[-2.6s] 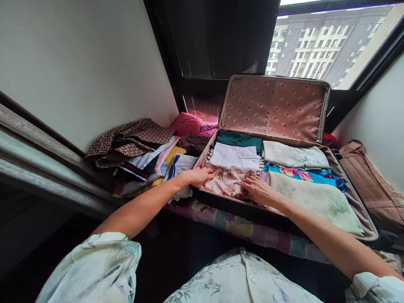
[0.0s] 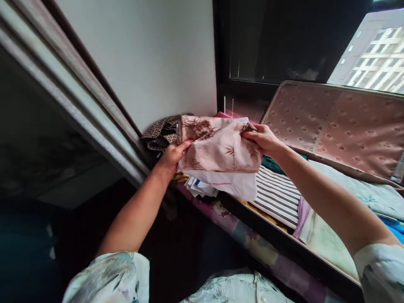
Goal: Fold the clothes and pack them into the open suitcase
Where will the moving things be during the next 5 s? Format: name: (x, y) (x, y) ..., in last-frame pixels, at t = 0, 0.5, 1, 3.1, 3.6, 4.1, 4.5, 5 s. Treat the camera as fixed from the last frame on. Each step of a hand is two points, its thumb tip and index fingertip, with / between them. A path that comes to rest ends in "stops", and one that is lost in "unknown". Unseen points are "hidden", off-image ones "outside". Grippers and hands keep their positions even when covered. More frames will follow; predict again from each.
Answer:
pink floral garment bundled with a white garment: (219, 148) (178, 135) (206, 171) hidden hidden (213, 169) (220, 172) (220, 172)
folded cream garment with pale green print: (330, 244) (330, 244) (330, 244) (330, 244) (330, 244) (330, 244) (330, 244) (361, 247)
right hand: (240, 135)/(241, 131) (198, 122)/(199, 118) (216, 145)/(218, 136) unknown

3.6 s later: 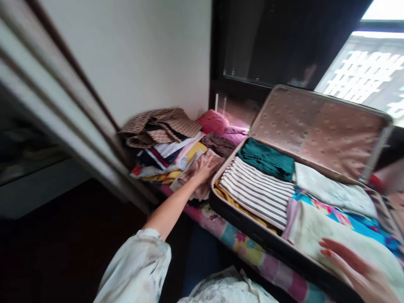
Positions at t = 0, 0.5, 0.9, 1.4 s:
pink floral garment bundled with a white garment: hidden (201, 170) (210, 175) (210, 175)
right hand: (327, 252)/(318, 243) (352, 235)/(343, 227) (351, 255)/(356, 232) (362, 262)/(364, 258)

